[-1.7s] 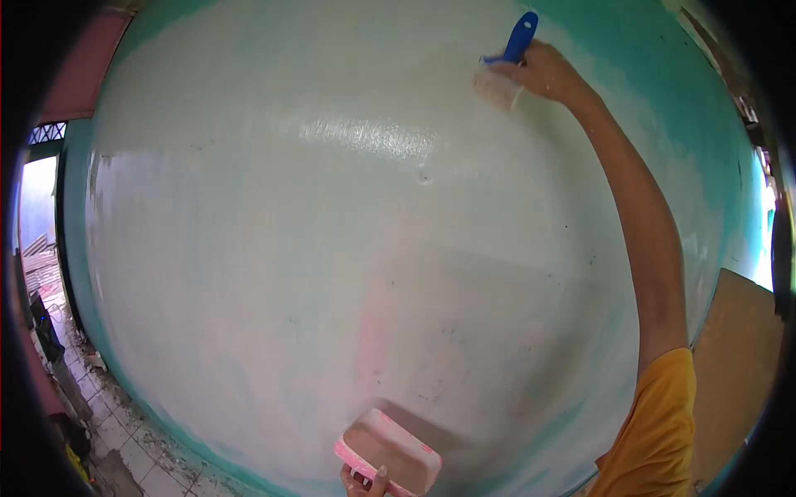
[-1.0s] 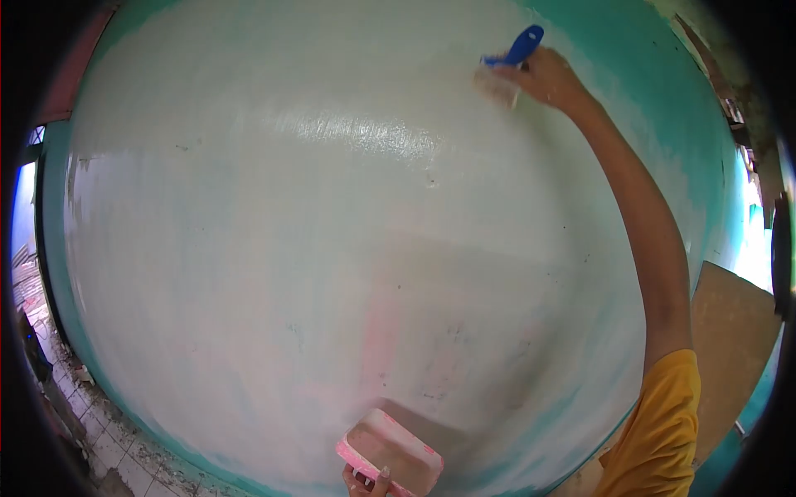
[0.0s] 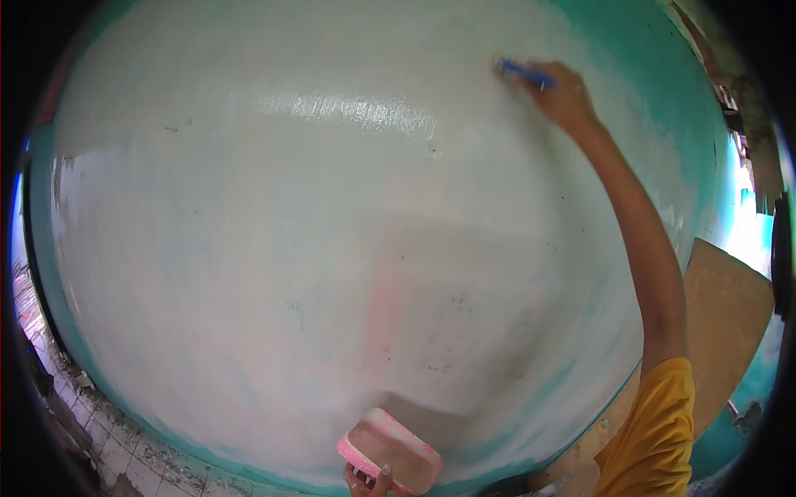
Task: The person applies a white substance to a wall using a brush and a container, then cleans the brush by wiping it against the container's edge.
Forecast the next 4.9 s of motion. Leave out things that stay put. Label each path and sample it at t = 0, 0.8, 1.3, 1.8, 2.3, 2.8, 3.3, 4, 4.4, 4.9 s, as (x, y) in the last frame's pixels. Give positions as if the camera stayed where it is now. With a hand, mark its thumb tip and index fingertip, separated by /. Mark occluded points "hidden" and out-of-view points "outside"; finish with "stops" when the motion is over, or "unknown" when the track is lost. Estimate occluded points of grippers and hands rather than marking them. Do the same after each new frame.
blue-handled paintbrush: (517, 71) (516, 149) (560, 42) (560, 118) (544, 160) (550, 82) (529, 176) (483, 204) (429, 307) (453, 129)
pink plastic container: (389, 452) (409, 443) (432, 442) (440, 452) (431, 467) (426, 479) (433, 481) (393, 493) (345, 495) outside
left hand: (388, 469)/(356, 457) (411, 458)/(374, 450) (436, 458)/(396, 452) (445, 467)/(405, 460) (438, 482)/(398, 475) (432, 494)/(393, 489) (437, 496)/(395, 492) outside outside/(317, 496) outside/(297, 496)
right hand: (521, 79)/(528, 66) (527, 160)/(524, 153) (550, 50)/(566, 54) (553, 128)/(546, 118) (542, 175)/(534, 157) (557, 86)/(560, 84) (523, 188)/(533, 184) (478, 217)/(493, 211) (444, 309)/(432, 299) (454, 139)/(456, 122)

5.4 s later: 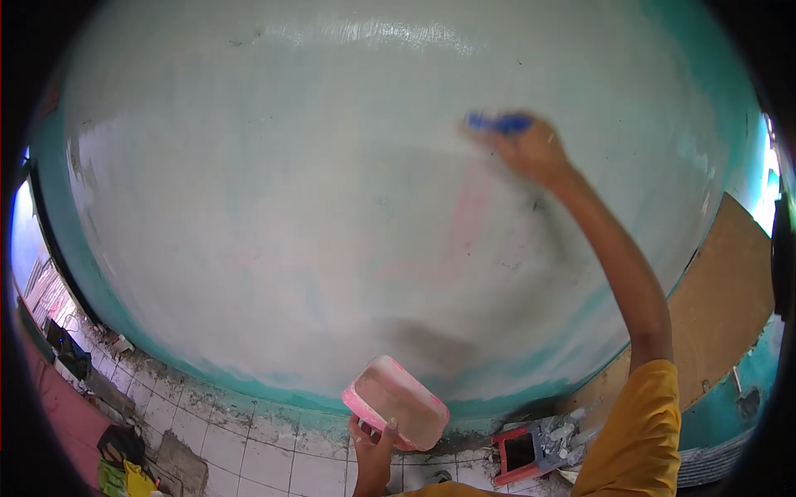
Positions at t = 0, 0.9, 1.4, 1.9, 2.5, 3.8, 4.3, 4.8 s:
blue-handled paintbrush: (490, 124) (440, 85) (415, 89) (361, 307) (440, 386) (456, 374) (431, 365) (517, 360)
pink plastic container: (396, 404) (379, 409) (366, 409) (344, 405) (355, 380) (357, 380) (330, 362) (421, 359)
left hand: (393, 423)/(365, 410) (378, 429)/(351, 415) (366, 428)/(339, 416) (345, 424)/(318, 414) (361, 404)/(329, 389) (364, 407)/(330, 391) (321, 384)/(304, 367) (406, 379)/(391, 360)
right hand: (491, 135)/(498, 128) (450, 97)/(448, 79) (427, 103)/(422, 88) (374, 310)/(361, 300) (441, 392)/(441, 377) (450, 375)/(452, 369) (437, 355)/(430, 362) (530, 361)/(523, 351)

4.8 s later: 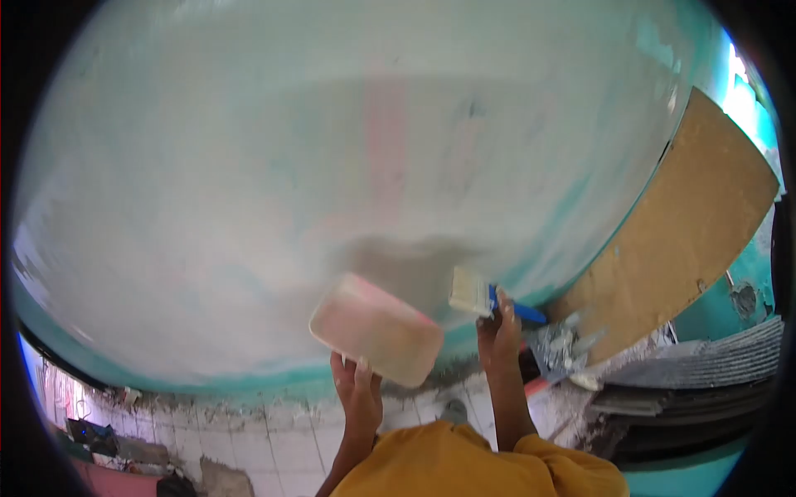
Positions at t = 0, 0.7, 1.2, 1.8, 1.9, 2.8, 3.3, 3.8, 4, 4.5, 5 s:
blue-handled paintbrush: (491, 299) (631, 22) outside hidden hidden outside hidden (567, 26) hidden (548, 31) (527, 92)
pink plastic container: (377, 331) (488, 281) (474, 294) (487, 272) (491, 266) (531, 264) (535, 292) (525, 341) (524, 344) (515, 325) (479, 317)
left hand: (365, 362)/(346, 339) (497, 314)/(473, 294) (484, 325)/(461, 305) (498, 301)/(480, 286) (497, 295)/(478, 282) (538, 285)/(510, 284) (542, 314)/(516, 309) (539, 367)/(517, 355) (539, 367)/(517, 356) (526, 348)/(498, 343) (487, 346)/(467, 332)
right hand: (507, 299)/(496, 287) (625, 22)/(623, 7) outside unknown

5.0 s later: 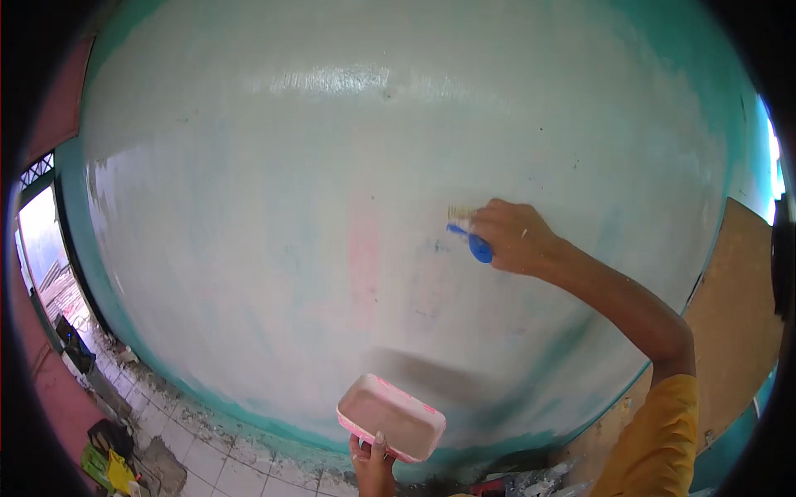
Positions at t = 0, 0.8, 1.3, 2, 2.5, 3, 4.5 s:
blue-handled paintbrush: (468, 234) (423, 219) (399, 196) (392, 224) (397, 366) (442, 440) (538, 445)
pink plastic container: (391, 419) (329, 414) (320, 414) (315, 417) (311, 400) (360, 408) (451, 447)
left hand: (384, 443)/(378, 427) (313, 433)/(317, 423) (305, 426)/(300, 416) (299, 432)/(293, 420) (293, 420)/(286, 403) (357, 438)/(325, 413) (450, 478)/(410, 455)
right hand: (483, 242)/(481, 236) (426, 226)/(433, 212) (414, 200)/(406, 194) (408, 231)/(399, 222) (401, 359)/(395, 354) (450, 439)/(453, 426) (561, 439)/(549, 434)

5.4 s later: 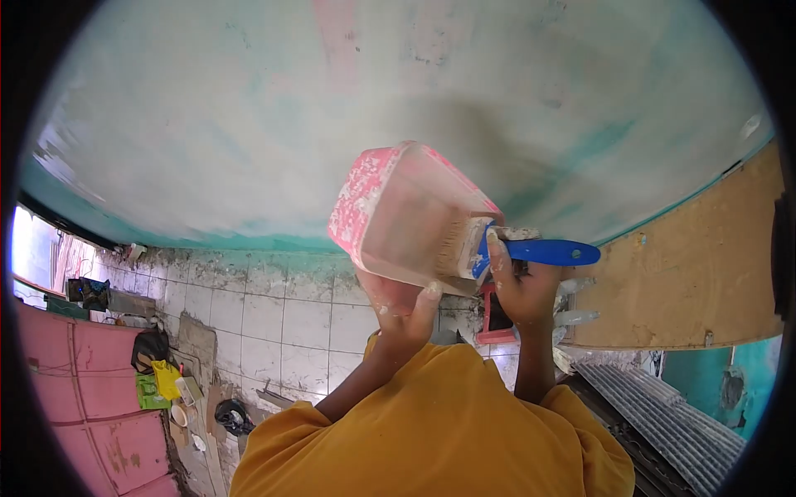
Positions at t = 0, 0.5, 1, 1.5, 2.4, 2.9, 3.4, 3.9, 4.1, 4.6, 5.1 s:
blue-handled paintbrush: (495, 250) (521, 238) (595, 191) (624, 172) hidden hidden hidden hidden hidden hidden hidden
pink plastic container: (410, 217) (405, 203) (482, 188) (539, 183) (538, 180) (528, 159) (527, 151) (538, 147) (543, 149) (518, 162) (483, 196)
left hand: (436, 289)/(369, 237) (419, 256)/(365, 219) (482, 235)/(431, 203) (540, 217)/(497, 197) (546, 211)/(495, 194) (535, 185)/(484, 172) (535, 180)/(476, 169) (550, 173)/(485, 169) (556, 175)/(491, 167) (526, 188)/(470, 177) (484, 227)/(437, 207)
right hand: (494, 246)/(499, 237) (517, 233)/(519, 240) (602, 182)/(596, 194) (633, 165)/(626, 177) unknown

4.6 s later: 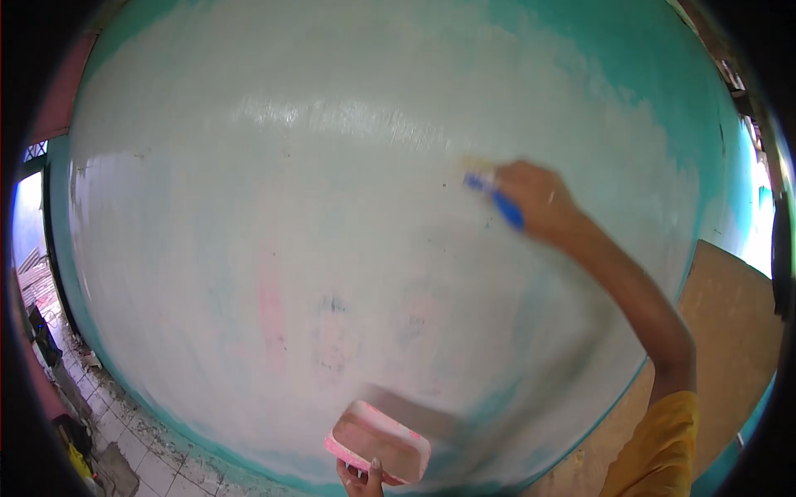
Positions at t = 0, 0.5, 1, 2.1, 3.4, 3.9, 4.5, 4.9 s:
blue-handled paintbrush: (490, 190) (510, 76) (460, 214) (414, 327) (411, 327) (372, 449) (396, 489) outside
pink plastic container: (378, 444) (354, 463) (331, 481) outside outside outside (307, 476) (341, 481)
left hand: (376, 462)/(346, 451) (348, 483)/(323, 466) outside/(304, 482) outside outside outside (300, 496)/(285, 481) outside/(316, 485)
right hand: (501, 198)/(492, 186) (502, 83)/(512, 72) (451, 232)/(476, 224) (424, 333)/(421, 322) (413, 333)/(402, 318) (375, 456)/(369, 442) (396, 489)/(397, 477) outside/(391, 492)

